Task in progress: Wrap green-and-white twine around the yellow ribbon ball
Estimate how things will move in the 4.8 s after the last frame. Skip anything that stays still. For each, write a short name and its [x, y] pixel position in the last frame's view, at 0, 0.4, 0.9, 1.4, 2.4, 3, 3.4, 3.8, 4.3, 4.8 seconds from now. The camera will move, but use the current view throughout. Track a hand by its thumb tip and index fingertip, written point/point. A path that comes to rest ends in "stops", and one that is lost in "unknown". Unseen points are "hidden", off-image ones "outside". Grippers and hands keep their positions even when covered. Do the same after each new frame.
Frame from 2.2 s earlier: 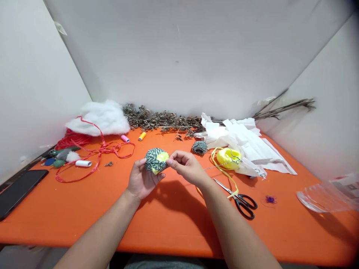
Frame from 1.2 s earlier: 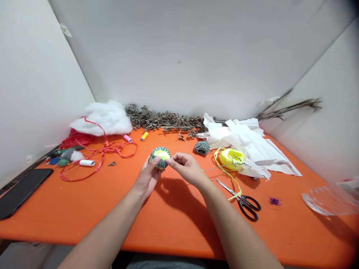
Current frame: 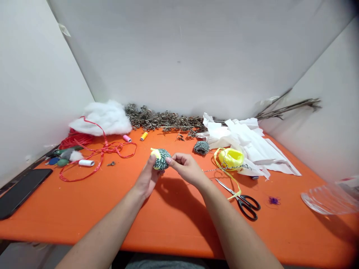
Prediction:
green-and-white twine strand: [211, 171] [212, 177] stops
left hand: [157, 153]/[161, 153] [154, 151]/[159, 152] [152, 150]/[157, 152] [150, 151]/[156, 151] [149, 151]/[154, 151] [149, 151]/[156, 152] [147, 151]/[157, 152] [148, 151]/[158, 152] [151, 150]/[160, 153] [164, 158]/[160, 152]

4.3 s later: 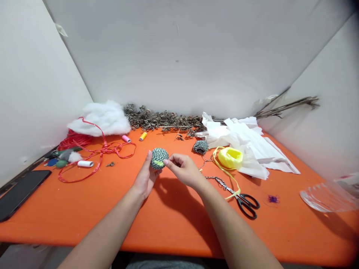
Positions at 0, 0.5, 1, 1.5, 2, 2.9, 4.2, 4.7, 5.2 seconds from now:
green-and-white twine strand: [211, 178] [212, 177] [211, 176] [211, 177] [155, 180] [169, 156] [167, 161] [189, 185] [190, 184]
left hand: [150, 150]/[159, 153] [164, 158]/[159, 152] [156, 153]/[158, 150] [156, 154]/[159, 153] [152, 152]/[159, 153] [158, 156]/[158, 155] [152, 151]/[158, 152] [158, 154]/[160, 154] [157, 153]/[162, 155]
right hand: [163, 161]/[169, 168] [164, 160]/[169, 167] [165, 158]/[170, 166] [165, 158]/[168, 166] [165, 159]/[167, 166] [167, 155]/[170, 162] [163, 159]/[168, 166] stops

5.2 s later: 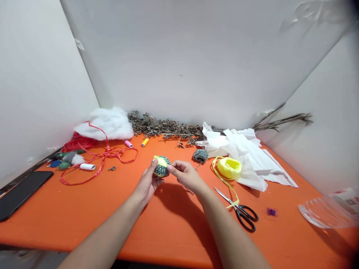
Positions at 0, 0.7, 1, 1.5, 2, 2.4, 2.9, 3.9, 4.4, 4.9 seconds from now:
green-and-white twine strand: [189, 191] [184, 191] [182, 188] [181, 186] [181, 184] [180, 185] [180, 184] [167, 169] [180, 182] [181, 180]
left hand: [158, 159]/[163, 162] [159, 160]/[163, 162] [158, 159]/[163, 160] [161, 161]/[163, 160] [155, 158]/[159, 159] [153, 158]/[157, 158] [153, 158]/[156, 159] [165, 165]/[163, 162] [159, 161]/[158, 158] [160, 161]/[157, 159]

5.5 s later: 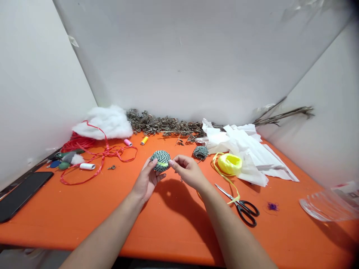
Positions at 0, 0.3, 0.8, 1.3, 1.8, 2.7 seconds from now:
green-and-white twine strand: [181, 179] [180, 180] [169, 166] [185, 187] [167, 166] [166, 166]
left hand: [158, 159]/[159, 156] [160, 160]/[160, 156] [166, 164]/[163, 159] [166, 166]/[161, 155] [163, 165]/[160, 157] [162, 160]/[161, 159]

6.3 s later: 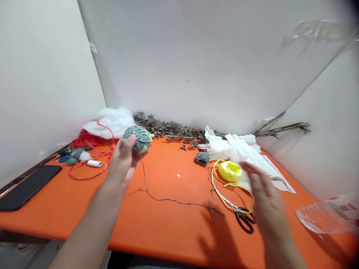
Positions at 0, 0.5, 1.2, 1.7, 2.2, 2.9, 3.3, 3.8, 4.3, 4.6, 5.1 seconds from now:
twine-wrapped yellow ribbon ball: [137, 140] [115, 135] [118, 131] [167, 155] [166, 163] stops
green-and-white twine strand: [177, 201] [179, 149] [182, 192] [177, 214] [184, 212] [186, 213] [186, 213] [187, 213] [187, 213] [187, 212] [191, 211]
left hand: [135, 135]/[137, 132] [111, 128]/[118, 128] [111, 124]/[119, 124] [172, 154]/[166, 144] [168, 158]/[167, 158] [162, 156]/[167, 158] [162, 156]/[166, 158] [162, 157]/[168, 159] [164, 157]/[170, 160] [169, 160]/[169, 162] [166, 157]/[168, 161]
right hand: [234, 173]/[221, 161] [241, 137]/[216, 145] [245, 232]/[237, 221] [176, 173]/[183, 153] [176, 167]/[175, 168] [176, 167]/[175, 172] [177, 166]/[176, 172] [176, 167]/[176, 173] [175, 168]/[175, 174] stops

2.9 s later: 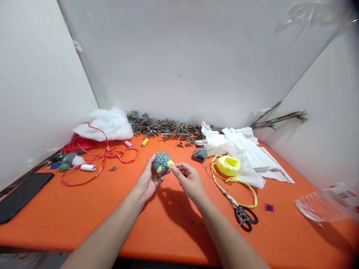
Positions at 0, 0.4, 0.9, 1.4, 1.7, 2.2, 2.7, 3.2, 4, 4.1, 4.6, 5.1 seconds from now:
green-and-white twine strand: [183, 213] [183, 213] [184, 213] [185, 213] [185, 212] [188, 210] [189, 208] [189, 208] [190, 208] [190, 208] [190, 207] [174, 172]
left hand: [157, 155]/[163, 157] [157, 155]/[161, 157] [158, 156]/[164, 158] [159, 156]/[165, 158] [163, 159]/[164, 161] [160, 156]/[164, 160] [165, 159]/[166, 162] [168, 161]/[169, 162] [164, 160]/[169, 162] [162, 159]/[169, 162] [166, 160]/[168, 164] [158, 157]/[166, 163]
right hand: [171, 166]/[172, 171] [172, 165]/[173, 171] [172, 166]/[172, 172] [171, 167]/[171, 173] [170, 168]/[170, 173] [170, 169]/[170, 175] [170, 168]/[170, 176] [170, 169]/[174, 178] [174, 165]/[177, 176] [173, 165]/[176, 176] [172, 167]/[174, 178] [172, 168]/[173, 178]

